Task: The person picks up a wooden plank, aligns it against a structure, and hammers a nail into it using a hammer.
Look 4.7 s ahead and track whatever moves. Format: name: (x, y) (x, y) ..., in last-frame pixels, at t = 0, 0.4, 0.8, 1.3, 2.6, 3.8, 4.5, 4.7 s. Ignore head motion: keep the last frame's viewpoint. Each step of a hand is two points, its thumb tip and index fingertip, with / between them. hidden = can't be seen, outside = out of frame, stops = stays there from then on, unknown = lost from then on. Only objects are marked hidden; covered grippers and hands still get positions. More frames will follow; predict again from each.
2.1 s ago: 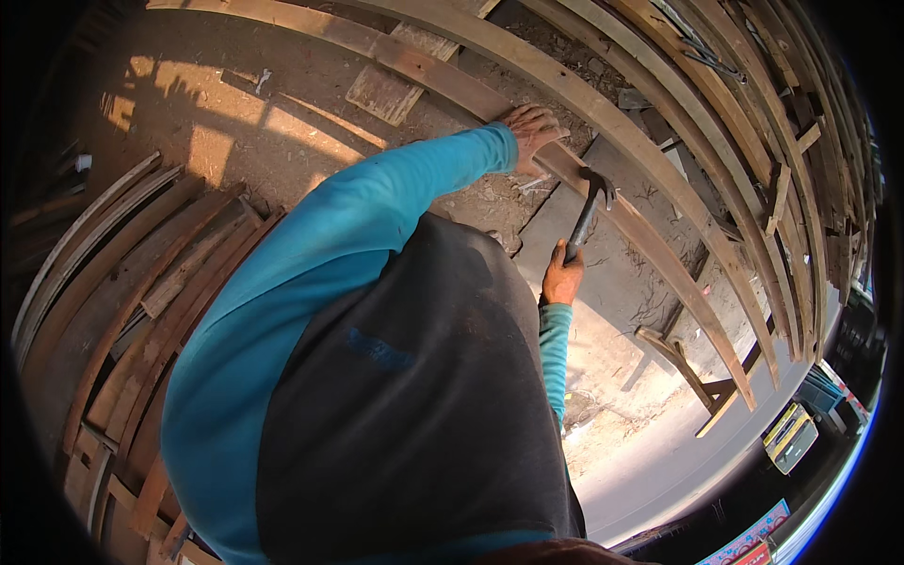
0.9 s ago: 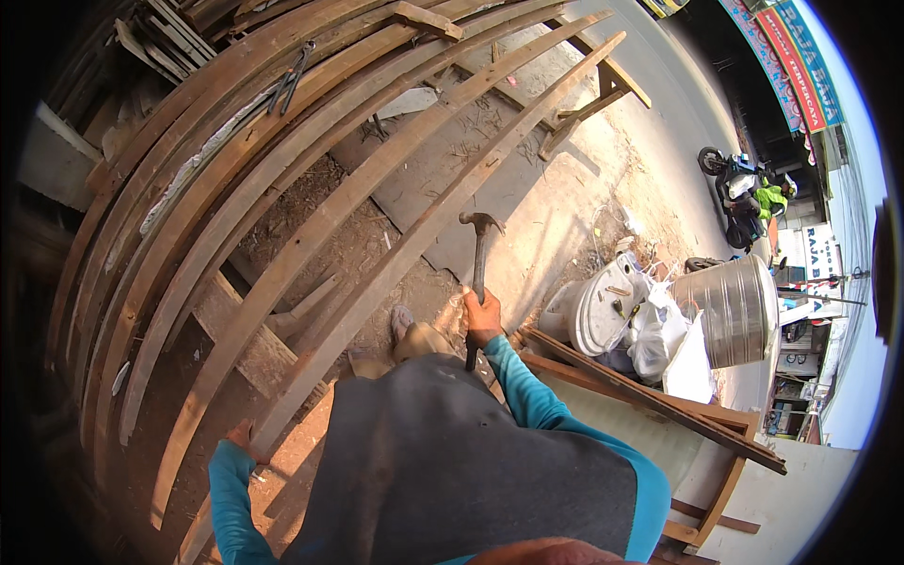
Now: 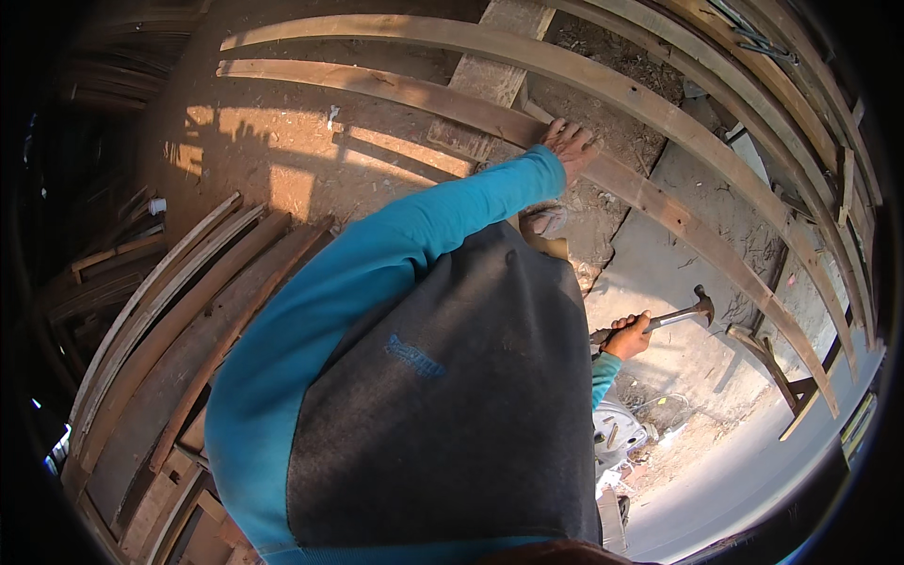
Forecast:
claw hammer: (664, 321) (611, 230) (401, 86) (360, 53) (387, 77) (344, 84) (332, 20) (314, 35)
long wooden plank: (600, 169) (561, 145) (490, 108) (506, 106) (525, 113) (474, 98) (516, 115) (520, 107)
left hand: (569, 178)/(598, 142) (368, 96)/(358, 101) (355, 61)/(359, 84) (359, 59)/(368, 75) (369, 61)/(372, 78) (355, 60)/(358, 79) (365, 60)/(357, 86) (373, 68)/(359, 90)
right hand: (648, 312)/(640, 315) (586, 241)/(587, 255) (413, 124)/(432, 114) (376, 58)/(378, 47) (366, 133)/(386, 121) (334, 83)/(360, 77) (320, 39)/(332, 32) (305, 59)/(316, 48)

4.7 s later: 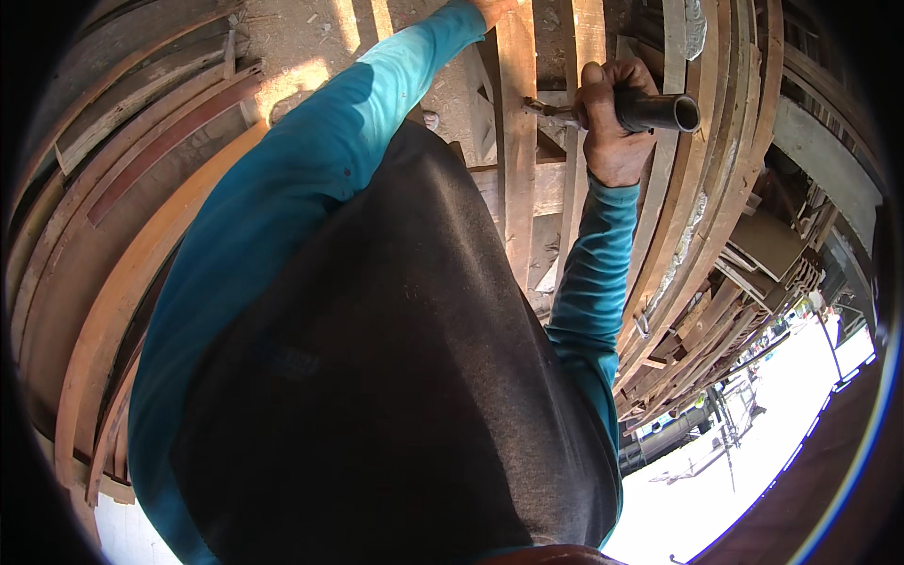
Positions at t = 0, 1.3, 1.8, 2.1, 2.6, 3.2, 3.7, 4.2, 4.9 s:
claw hammer: (624, 110) (516, 62) (520, 101) (525, 104) (527, 55) (567, 156) (524, 84) (525, 195) (611, 160)
long wooden plank: (518, 184) (524, 170) (527, 171) (525, 171) (525, 178) (532, 179) (533, 176) (532, 161) (525, 179)
left hand: (507, 5)/outside (500, 4)/outside (508, 8)/outside (518, 13)/outside (524, 4)/outside outside outside outside outside
right hand: (579, 72)/(598, 91) outside (389, 7)/outside (381, 15)/(400, 5) outside (517, 116)/(536, 124) (478, 86)/(494, 86) (487, 217)/(501, 220) (614, 149)/(617, 122)

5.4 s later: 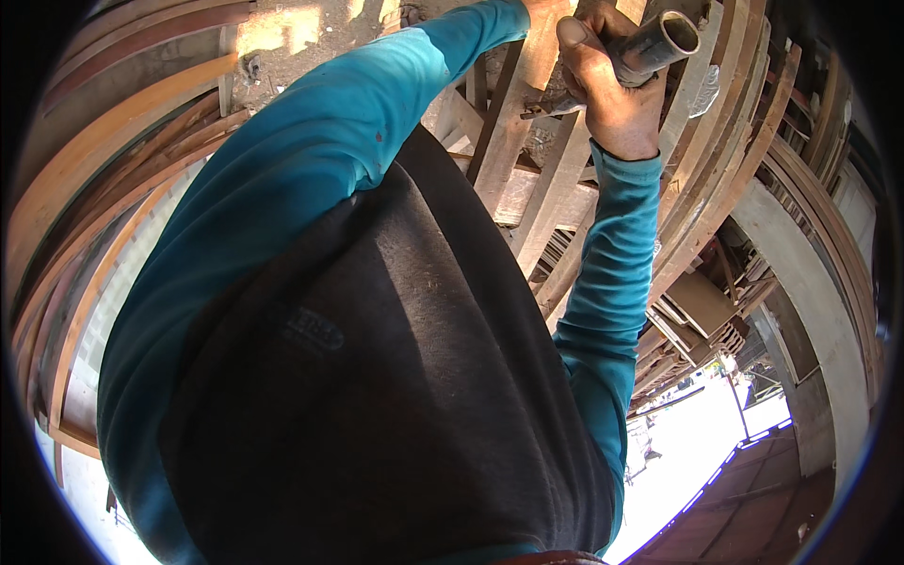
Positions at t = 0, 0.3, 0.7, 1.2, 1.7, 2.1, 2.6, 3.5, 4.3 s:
claw hammer: (629, 64) (556, 87) (701, 220) (517, 207) (533, 190) (487, 186) (479, 146) (490, 386) (460, 107)
long wooden plank: (492, 177) (492, 181) (483, 183) (476, 148) (492, 151) (479, 207) (486, 187) stops
left hand: (562, 6)/outside (563, 16)/(528, 0) (552, 8)/outside outside (506, 16)/(577, 16) (507, 9)/(561, 16) (504, 12)/(556, 19) (510, 6)/(558, 16) (519, 11)/(557, 19)
right hand: (567, 33)/(580, 40) outside/(539, 8) (679, 149)/(673, 155) (462, 224)/(503, 200) (519, 177)/(516, 190) (460, 179)/(435, 181) (449, 142)/(429, 149) (504, 257)/(493, 233) (423, 94)/(422, 120)

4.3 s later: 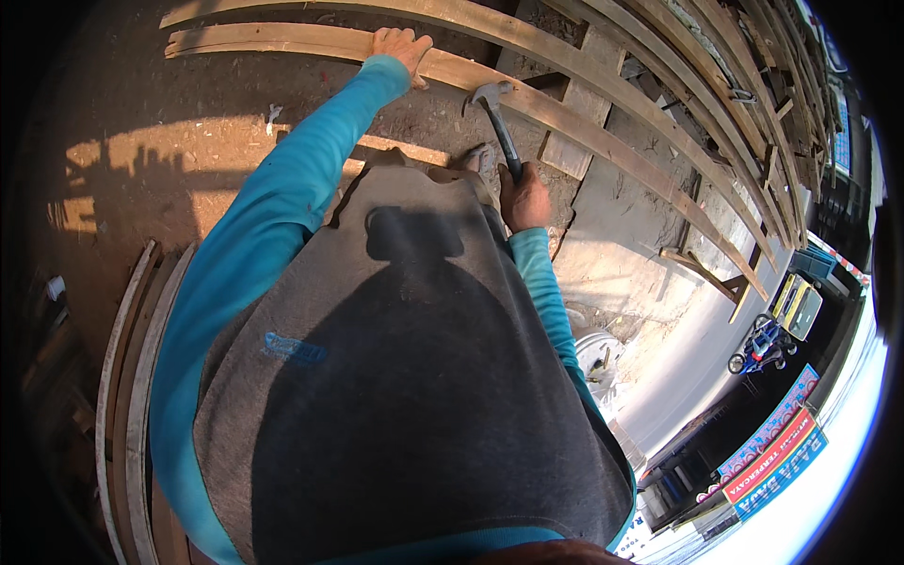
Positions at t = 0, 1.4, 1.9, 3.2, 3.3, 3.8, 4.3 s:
claw hammer: (506, 144) (535, 135) (530, 144) (710, 183) (689, 225) (693, 177) (674, 158)
right hand: (492, 168)/(511, 171) (527, 154)/(530, 176) (531, 159)/(525, 173) (659, 186)/(614, 164) (643, 198)/(608, 173) (643, 175)/(610, 163) (628, 163)/(602, 167)

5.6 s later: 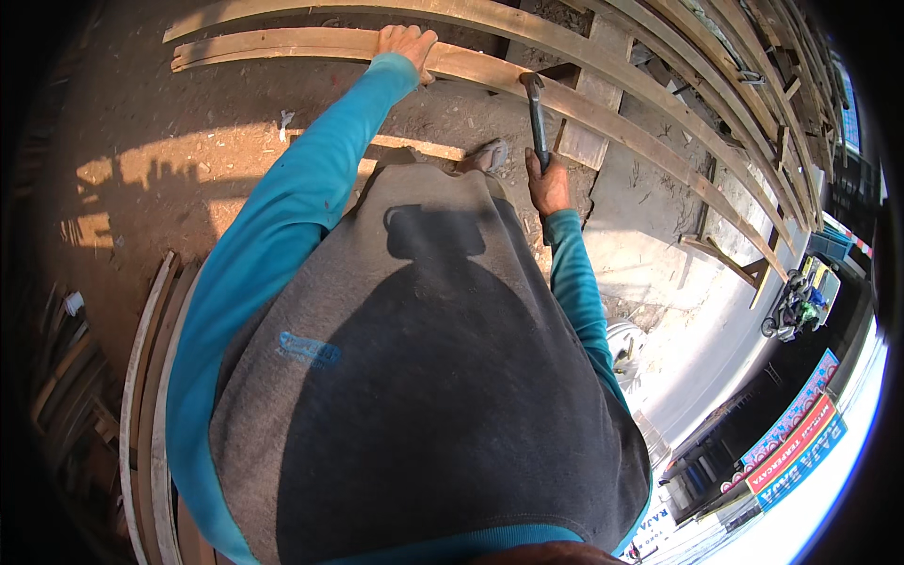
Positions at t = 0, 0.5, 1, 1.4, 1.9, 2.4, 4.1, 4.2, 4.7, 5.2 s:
claw hammer: (538, 134) (574, 164) (591, 175) (460, 127) (496, 109) (680, 168) (496, 201) (501, 199) (529, 215) (492, 204)
long wooden plank: (582, 110) (591, 103) (584, 101) (583, 114) (587, 111) (587, 113) (567, 123) (571, 138) (606, 147) (567, 119)
left hand: (422, 75)/(432, 39) (395, 56)/(434, 28) (391, 63)/(417, 37) (399, 56)/(412, 43) (414, 59)/(427, 46) (415, 60)/(425, 49) (225, 74)/(228, 66) (226, 101)/(235, 69) (229, 116)/(253, 87) (312, 101)/(330, 72)
right hand: (531, 152)/(545, 162) (559, 182)/(550, 200) (575, 195)/(563, 210) (506, 166)/(524, 162) (496, 152)/(515, 150) (631, 160)/(608, 167) (475, 216)/(474, 235) (482, 216)/(481, 228) (488, 223)/(477, 236) (479, 218)/(471, 233)

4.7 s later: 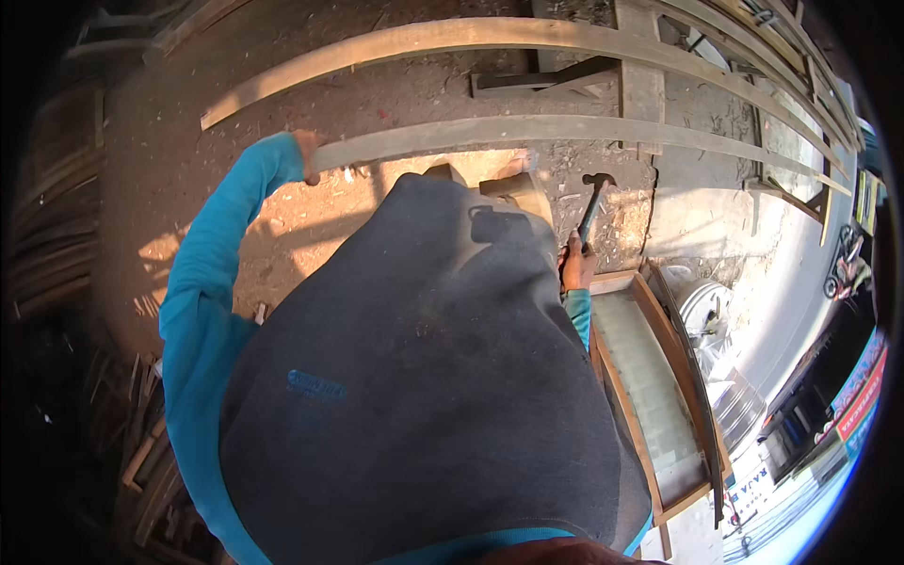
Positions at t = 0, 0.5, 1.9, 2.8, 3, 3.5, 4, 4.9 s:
claw hammer: (588, 219) (553, 222) (533, 209) (607, 276) (433, 203) (437, 207) (552, 215) (442, 167)
long wooden plank: (629, 130) (589, 124) (599, 118) (588, 112) (596, 114) (597, 119) (609, 113) (592, 106)
left hand: (285, 232)/(293, 197) (358, 193)/(360, 159) (343, 190)/(337, 156) (345, 185)/(343, 154) (346, 181)/(345, 148) (340, 176)/(339, 144) (343, 190)/(331, 143) (343, 172)/(338, 142)
right hand: (555, 240)/(550, 253) (547, 239)/(544, 254) (518, 239)/(530, 242) (494, 258)/(497, 239) (442, 230)/(455, 226) (441, 236)/(458, 236) (539, 240)/(538, 239) (447, 205)/(460, 205)

